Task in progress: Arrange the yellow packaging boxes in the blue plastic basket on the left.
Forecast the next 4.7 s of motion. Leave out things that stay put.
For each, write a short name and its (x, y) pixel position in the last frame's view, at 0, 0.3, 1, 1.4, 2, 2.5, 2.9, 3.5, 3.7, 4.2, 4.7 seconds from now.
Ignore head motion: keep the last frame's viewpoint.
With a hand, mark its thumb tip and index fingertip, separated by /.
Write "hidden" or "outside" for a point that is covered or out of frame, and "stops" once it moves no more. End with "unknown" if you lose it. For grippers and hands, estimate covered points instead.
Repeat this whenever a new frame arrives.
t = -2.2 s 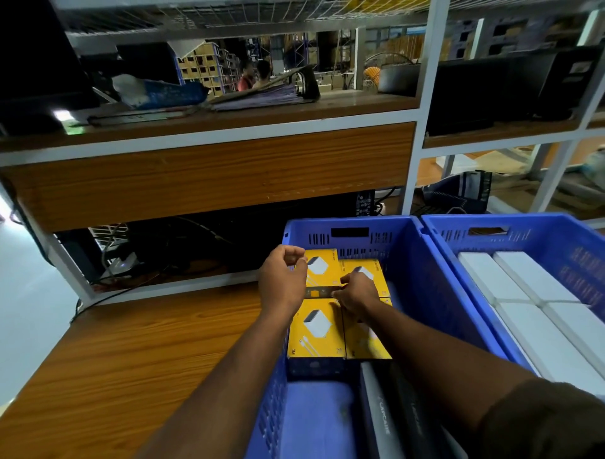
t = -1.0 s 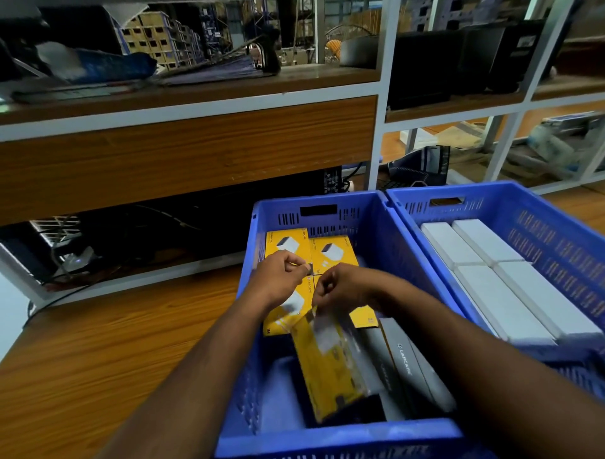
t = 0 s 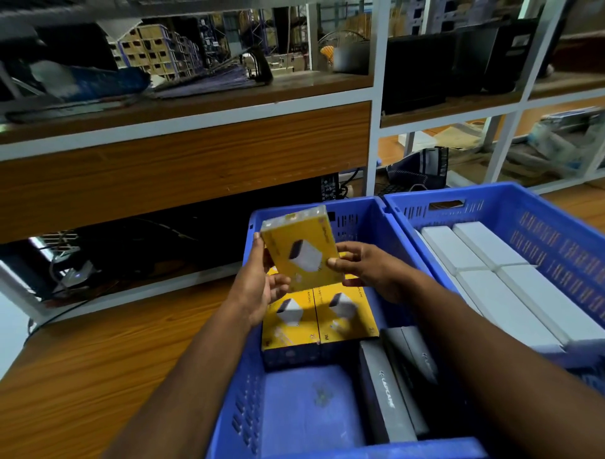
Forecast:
yellow packaging box: (302, 249) (317, 255) (319, 251) (318, 250) (316, 255) (335, 253) (329, 255) (323, 262) stops
yellow packaging box: (385, 391) (385, 391) (385, 391) (385, 391) (385, 391) (385, 391) (385, 391) (385, 391) (385, 393) (344, 396) (314, 276)
left hand: (260, 236)/(284, 243) (292, 253)/(293, 252) (288, 248)/(295, 283) (281, 242)/(297, 265) (300, 261)/(282, 249) (280, 248)/(274, 230) (278, 248)/(271, 233) (283, 250)/(282, 241) (290, 255)/(293, 252) (280, 249)/(279, 244) (295, 260)/(284, 251)
right hand: (329, 263)/(322, 254) (334, 254)/(331, 274) (336, 240)/(332, 238) (333, 243)/(331, 237) (328, 260)/(332, 254) (350, 257)/(359, 258) (351, 268)/(355, 268) (330, 301)/(343, 303) (357, 340)/(356, 325) (325, 351)/(319, 343) (339, 246)/(329, 234)

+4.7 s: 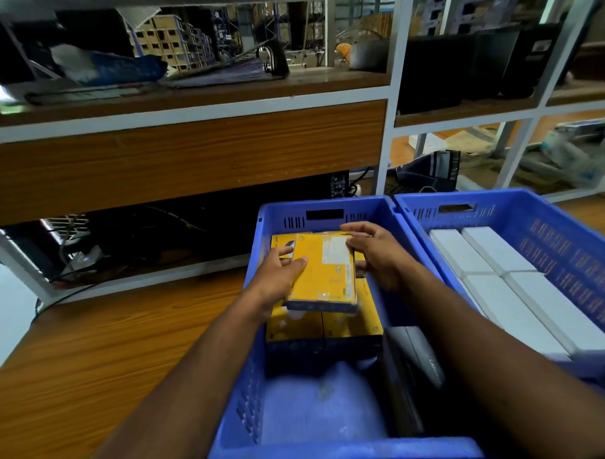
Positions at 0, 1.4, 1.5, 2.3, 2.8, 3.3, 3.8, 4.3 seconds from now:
yellow packaging box: (322, 271) (324, 250) (327, 235) (310, 296) (294, 305) (291, 300) (299, 302) (299, 302)
yellow packaging box: (406, 376) (406, 376) (406, 376) (406, 376) (406, 376) (406, 376) (408, 382) (384, 394)
left hand: (303, 254)/(292, 245) (287, 228)/(303, 238) (292, 230)/(299, 237) (259, 229)/(247, 217) (259, 232)/(254, 223) (268, 232)/(266, 225) (287, 238)/(289, 233) (290, 241)/(292, 236)
right hand: (348, 243)/(338, 230) (349, 226)/(353, 221) (352, 225)/(357, 224) (330, 296)/(335, 297) (313, 325)/(325, 323) (308, 334)/(321, 306) (379, 339)/(386, 325) (356, 350)/(355, 341)

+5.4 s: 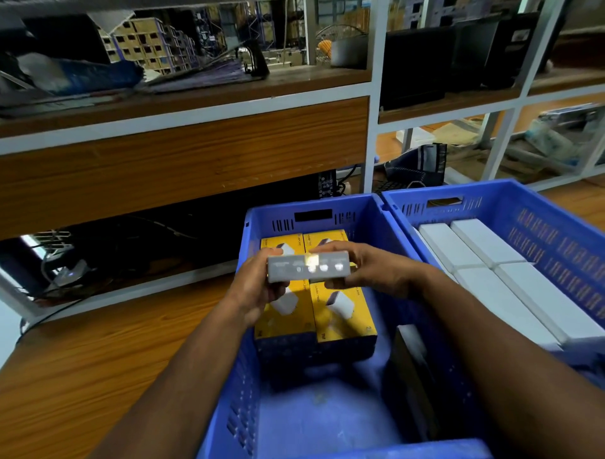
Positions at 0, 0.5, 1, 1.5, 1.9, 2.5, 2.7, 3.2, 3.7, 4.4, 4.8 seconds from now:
yellow packaging box: (308, 267) (323, 243) (319, 291) (346, 292) (342, 301) (339, 303) (337, 313) stops
yellow packaging box: (416, 371) (416, 371) (416, 371) (416, 371) (416, 371) (416, 371) (416, 371) (416, 371) (421, 398) (335, 284) (312, 270)
left hand: (275, 247)/(287, 254) (297, 251)/(292, 263) (303, 254)/(292, 238) (284, 247)/(276, 237) (287, 249)/(283, 241) (287, 250)/(283, 242) (287, 252)/(287, 245) (318, 268)/(318, 268) (341, 283)/(337, 281) (310, 259)/(302, 261) (288, 253)/(290, 257)
right hand: (330, 284)/(313, 255) (333, 242)/(334, 265) (323, 274)/(320, 254) (357, 276)/(373, 261) (345, 287)/(366, 274) (348, 317)/(346, 294) (349, 320)/(352, 292) (371, 328)/(385, 316) (382, 366)/(381, 334) (349, 244)/(346, 246) (318, 256)/(319, 266)

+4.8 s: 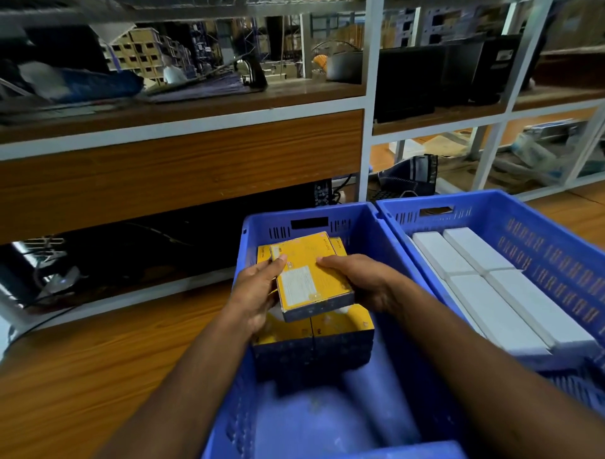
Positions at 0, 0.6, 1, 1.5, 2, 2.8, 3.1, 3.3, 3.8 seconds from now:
yellow packaging box: (310, 275) (306, 256) (306, 258) (317, 283) (292, 265) (279, 254) stops
left hand: (285, 259)/(287, 263) (286, 261)/(277, 250) (287, 264)/(283, 239) (277, 252)/(263, 234) (249, 250)/(239, 240) (270, 258)/(261, 242) (309, 332)/(292, 266) (309, 348)/(302, 284) (310, 312)/(294, 265)
right hand: (316, 262)/(316, 272) (338, 252)/(327, 228) (330, 239)/(343, 221) (332, 258)/(333, 251) (301, 290)/(314, 257) (288, 283)/(295, 254) (308, 296)/(318, 268) (308, 294)/(316, 270) (311, 290)/(320, 265)

